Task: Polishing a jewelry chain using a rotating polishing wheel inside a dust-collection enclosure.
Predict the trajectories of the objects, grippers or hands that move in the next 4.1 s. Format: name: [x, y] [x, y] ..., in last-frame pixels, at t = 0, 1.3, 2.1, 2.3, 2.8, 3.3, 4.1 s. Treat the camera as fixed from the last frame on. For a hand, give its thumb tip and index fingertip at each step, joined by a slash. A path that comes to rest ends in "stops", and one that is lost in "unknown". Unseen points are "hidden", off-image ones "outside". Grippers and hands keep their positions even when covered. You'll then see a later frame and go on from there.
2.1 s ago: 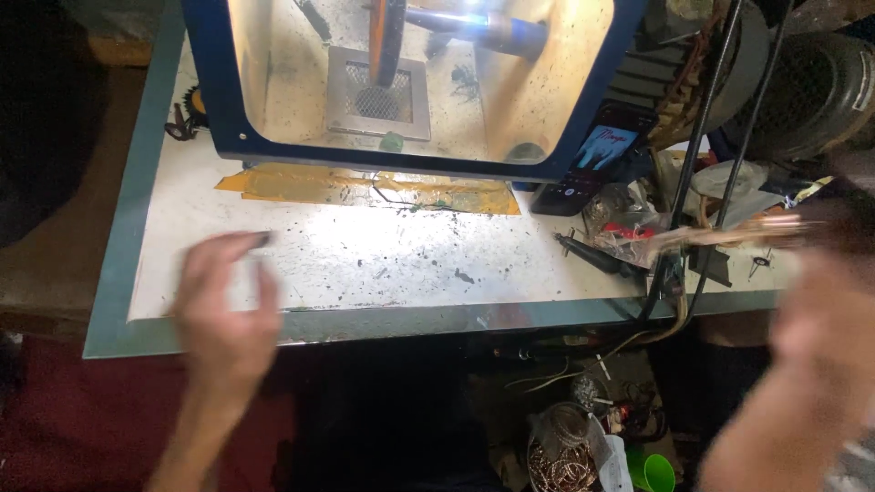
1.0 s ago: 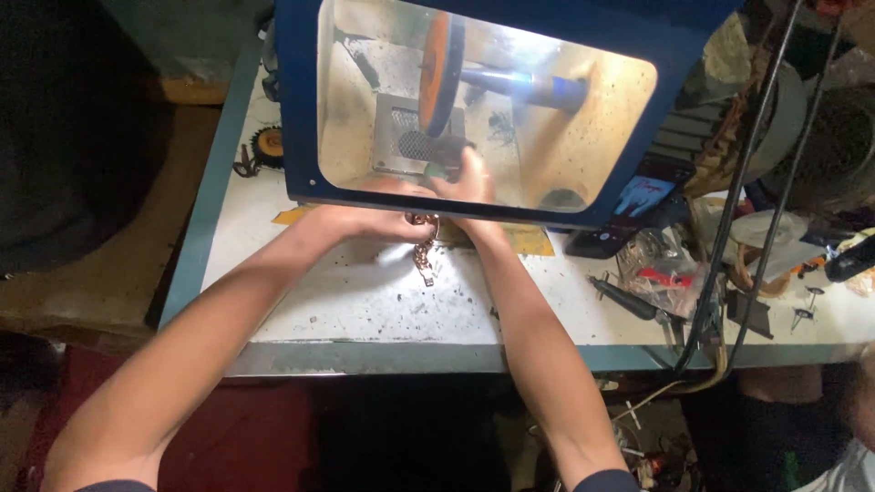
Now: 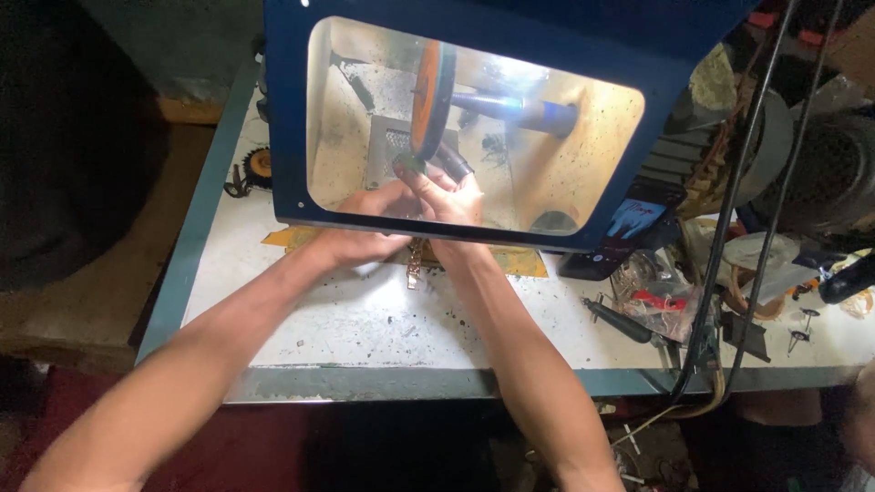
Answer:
rose-gold metal chain bracelet: [414, 260] [425, 231] [442, 249] [436, 250] [421, 246] [410, 205] [416, 168]
green polishing compound lump: [407, 165] [424, 202] stops
left hand: [422, 231]/[421, 201] [411, 222]/[415, 199] [412, 235]/[420, 219] [409, 233]/[420, 210] [403, 232]/[413, 202] [401, 206]/[401, 186] [413, 156]/[410, 146]
right hand: [401, 167]/[437, 141] [416, 199]/[413, 180] [417, 223]/[411, 200] [423, 222]/[413, 200] [416, 234]/[414, 199] [406, 208]/[419, 158] [416, 171]/[442, 151]

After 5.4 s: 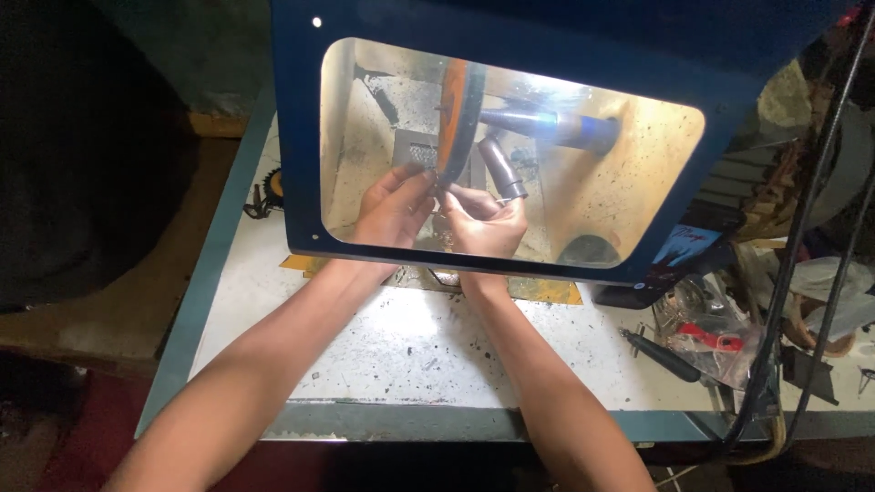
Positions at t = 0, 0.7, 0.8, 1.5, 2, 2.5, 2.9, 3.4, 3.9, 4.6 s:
left hand: [438, 173]/[427, 162] [443, 187]/[431, 173] [443, 188]/[432, 173] [439, 196]/[432, 175] [444, 203]/[435, 178] [440, 183]/[434, 169] [436, 183]/[427, 166] [436, 191]/[428, 171] [444, 183]/[435, 172] [439, 191]/[432, 171]
right hand: [432, 182]/[482, 155] [432, 217]/[469, 187] [440, 218]/[470, 186] [454, 202]/[477, 189] [449, 187]/[495, 167] [449, 181]/[468, 165] [444, 178]/[469, 156] [431, 191]/[472, 167] [438, 185]/[487, 151] [441, 212]/[469, 189]

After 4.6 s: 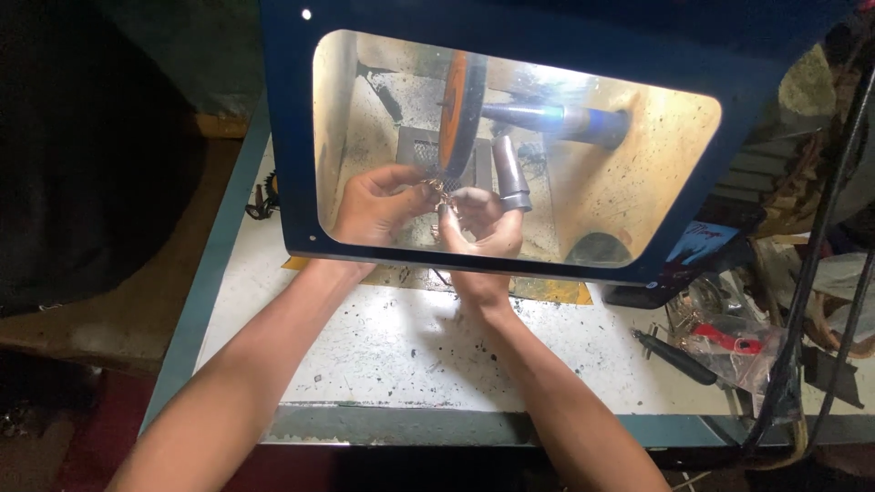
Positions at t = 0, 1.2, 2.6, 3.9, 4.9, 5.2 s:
left hand: [440, 190]/[433, 169] [446, 180]/[432, 172] [448, 187]/[438, 178] [445, 199]/[436, 182] [451, 177]/[448, 173] [450, 177]/[442, 174]
right hand: [443, 212]/[472, 187] [440, 191]/[491, 138] [448, 179]/[476, 161] [455, 189]/[487, 151] [454, 177]/[493, 156] [453, 177]/[482, 157]

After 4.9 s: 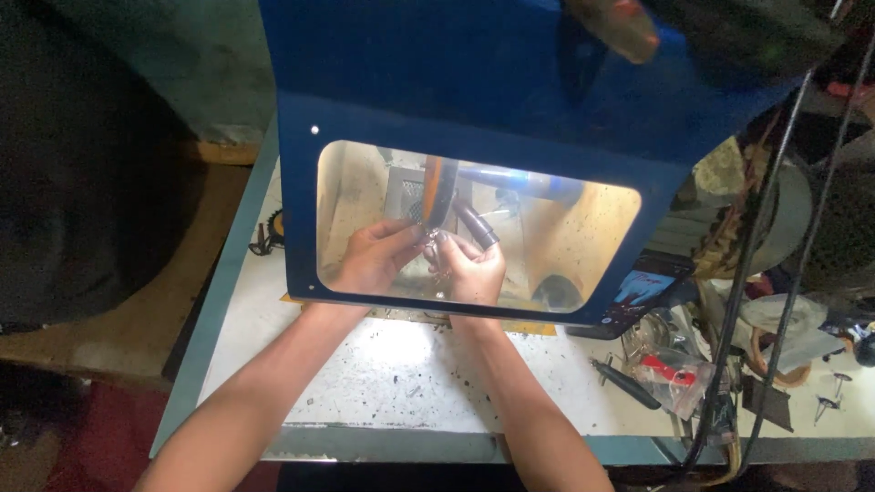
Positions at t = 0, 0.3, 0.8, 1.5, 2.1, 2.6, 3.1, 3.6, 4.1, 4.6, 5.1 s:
left hand: [431, 230]/[428, 224] [429, 231]/[423, 226] [426, 231]/[416, 224] [423, 250]/[415, 234] [429, 236]/[421, 226] [424, 237]/[418, 220] [426, 235]/[422, 226] [422, 256]/[423, 240] [427, 257]/[432, 240] [428, 255]/[421, 226] [416, 254]/[421, 219]
right hand: [433, 231]/[468, 210] [432, 231]/[458, 209] [426, 235]/[450, 209] [427, 245]/[458, 213] [425, 236]/[449, 214] [423, 244]/[453, 209] [432, 232]/[451, 214] [435, 243]/[459, 207] [444, 235]/[461, 216] [429, 246]/[455, 215] [424, 249]/[452, 205]

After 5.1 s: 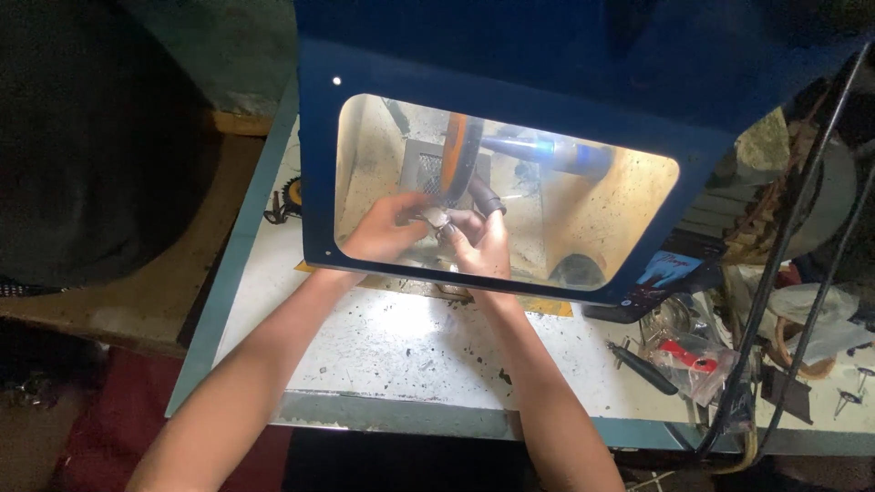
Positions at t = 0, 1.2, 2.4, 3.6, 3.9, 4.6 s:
rose-gold metal chain bracelet: [436, 220] [436, 194] [430, 200] [419, 211] [415, 211] [440, 206]
left hand: [432, 226]/[438, 190] [429, 189]/[425, 177] [436, 199]/[426, 161] [434, 193]/[420, 167] [430, 194]/[417, 166] [443, 210]/[434, 198]
right hand: [441, 221]/[471, 177] [446, 201]/[492, 168] [443, 204]/[482, 189] [447, 198]/[460, 186] [443, 200]/[464, 180] [449, 210]/[475, 187]

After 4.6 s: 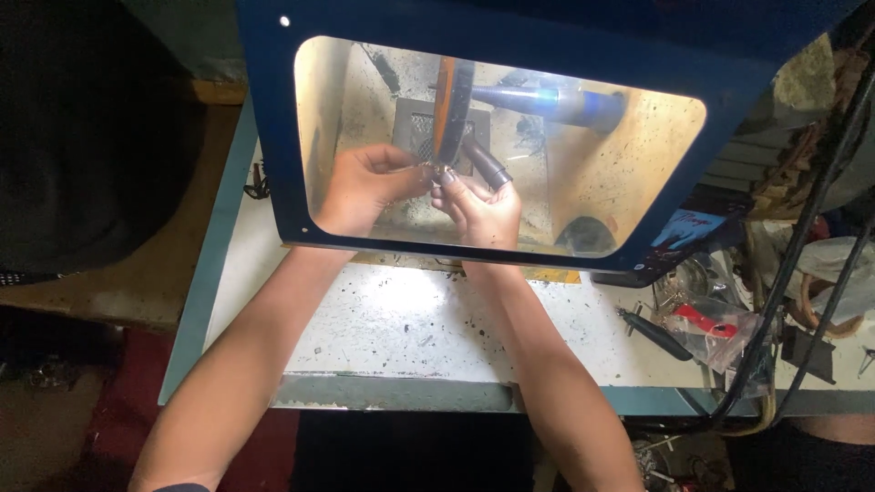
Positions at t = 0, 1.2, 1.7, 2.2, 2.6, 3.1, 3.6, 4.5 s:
left hand: [434, 174]/[424, 161] [433, 177]/[424, 157] [433, 166]/[427, 151] [423, 172]/[415, 140] [432, 174]/[421, 160] [432, 164]/[418, 151] [432, 175]/[417, 145] [436, 171]/[426, 152]
right hand: [441, 173]/[469, 146] [436, 173]/[483, 130] [444, 161]/[465, 143] [434, 171]/[475, 131] [439, 177]/[476, 142] [441, 163]/[461, 142] [436, 171]/[474, 136] [442, 167]/[463, 147]

